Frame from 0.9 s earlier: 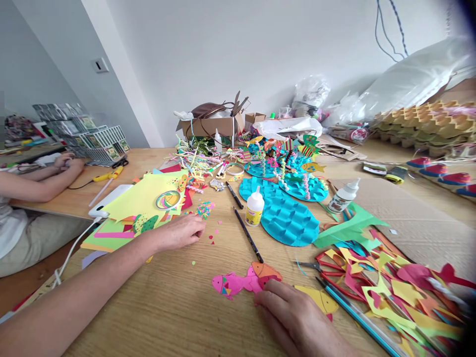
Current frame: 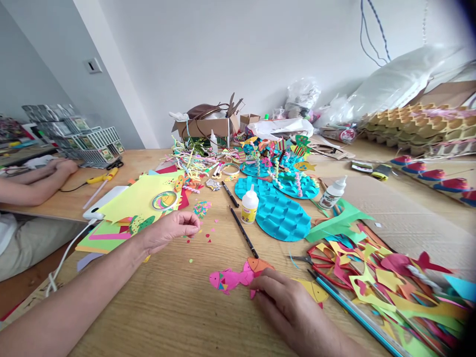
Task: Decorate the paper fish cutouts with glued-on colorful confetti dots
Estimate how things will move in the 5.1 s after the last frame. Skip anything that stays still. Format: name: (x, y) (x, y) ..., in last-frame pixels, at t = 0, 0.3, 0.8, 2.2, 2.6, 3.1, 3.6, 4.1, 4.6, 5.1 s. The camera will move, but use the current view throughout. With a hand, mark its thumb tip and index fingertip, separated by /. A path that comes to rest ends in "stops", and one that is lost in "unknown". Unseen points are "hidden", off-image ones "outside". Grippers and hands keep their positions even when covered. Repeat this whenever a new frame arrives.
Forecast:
yellow confetti dot: (200, 229) (216, 246) (228, 259) (228, 268) (227, 274) stops
left hand: (199, 231)/(197, 232) (215, 246)/(212, 247) (225, 261)/(222, 261) (223, 267)/(223, 273) (207, 281)/(212, 289) (203, 279)/(214, 286) stops
right hand: (261, 293)/(247, 298) (244, 276)/(234, 275) (235, 263)/(231, 267) (236, 268)/(234, 273) (236, 273)/(230, 278) (233, 272)/(228, 278) (231, 273)/(228, 278) (231, 273)/(228, 276) (231, 274)/(230, 277) (235, 270)/(230, 276)

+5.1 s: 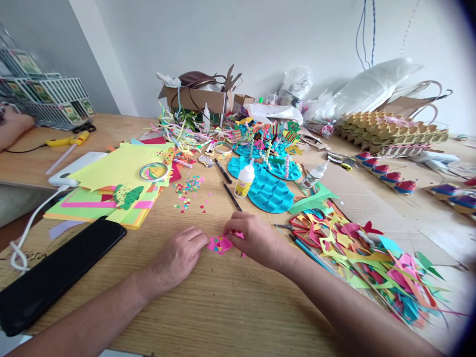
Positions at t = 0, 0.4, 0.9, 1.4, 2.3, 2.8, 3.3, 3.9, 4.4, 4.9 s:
right hand: (231, 234)/(226, 239) (228, 239)/(228, 245) (229, 238)/(228, 244) (231, 243)/(229, 248) (226, 240)/(227, 248) (225, 242)/(227, 250) (228, 239)/(227, 246) (224, 241)/(223, 249) (224, 240)/(222, 248) (231, 234)/(225, 239)

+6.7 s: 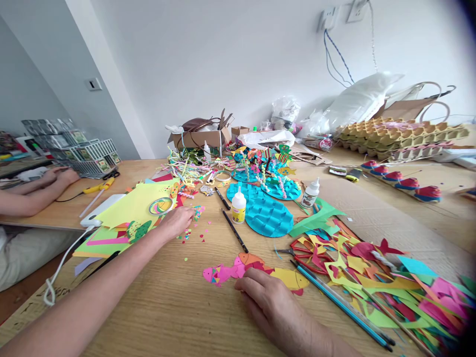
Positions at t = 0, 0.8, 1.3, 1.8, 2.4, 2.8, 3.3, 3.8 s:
green confetti dot: hidden (192, 222) (213, 247) (213, 255) (215, 257) (215, 257) (221, 270) (221, 274)
left hand: (190, 219)/(193, 223) (195, 226)/(192, 227) (211, 246)/(210, 249) (211, 255)/(211, 258) (211, 257)/(212, 261) (210, 257)/(211, 261) (199, 272)/(205, 277) (199, 272)/(206, 279)
right hand: (248, 293)/(236, 297) (250, 280)/(240, 284) (219, 251)/(218, 252) (220, 257)/(218, 262) (222, 260)/(221, 264) (221, 260)/(220, 264) (228, 271)/(225, 275) (225, 273)/(223, 277)

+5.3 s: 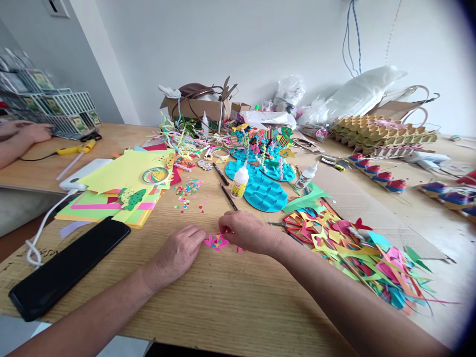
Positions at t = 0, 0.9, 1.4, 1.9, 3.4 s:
right hand: (227, 234)/(223, 236) (223, 239)/(218, 243) (224, 240)/(219, 245) (222, 241)/(217, 245) (237, 239)/(232, 245)

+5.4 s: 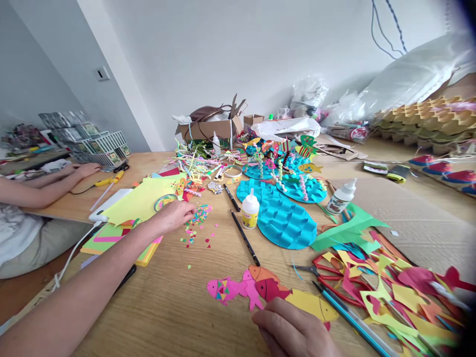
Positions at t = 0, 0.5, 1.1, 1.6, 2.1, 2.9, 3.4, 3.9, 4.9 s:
blue confetti dot: hidden hidden hidden hidden hidden (202, 235) (229, 263) (229, 270) (227, 274)
left hand: (190, 214)/(193, 218) (189, 219)/(192, 222) (192, 220)/(192, 223) (191, 218)/(192, 223) (190, 215)/(191, 221) (202, 235)/(201, 236) (224, 264)/(227, 267) (224, 268)/(229, 272) (223, 273)/(223, 276)

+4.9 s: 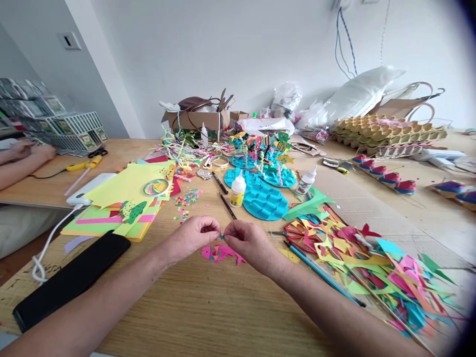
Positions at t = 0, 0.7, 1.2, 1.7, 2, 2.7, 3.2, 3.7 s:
blue confetti dot: (222, 237) (220, 245) stops
left hand: (218, 236)/(218, 239) (200, 253)/(209, 256) stops

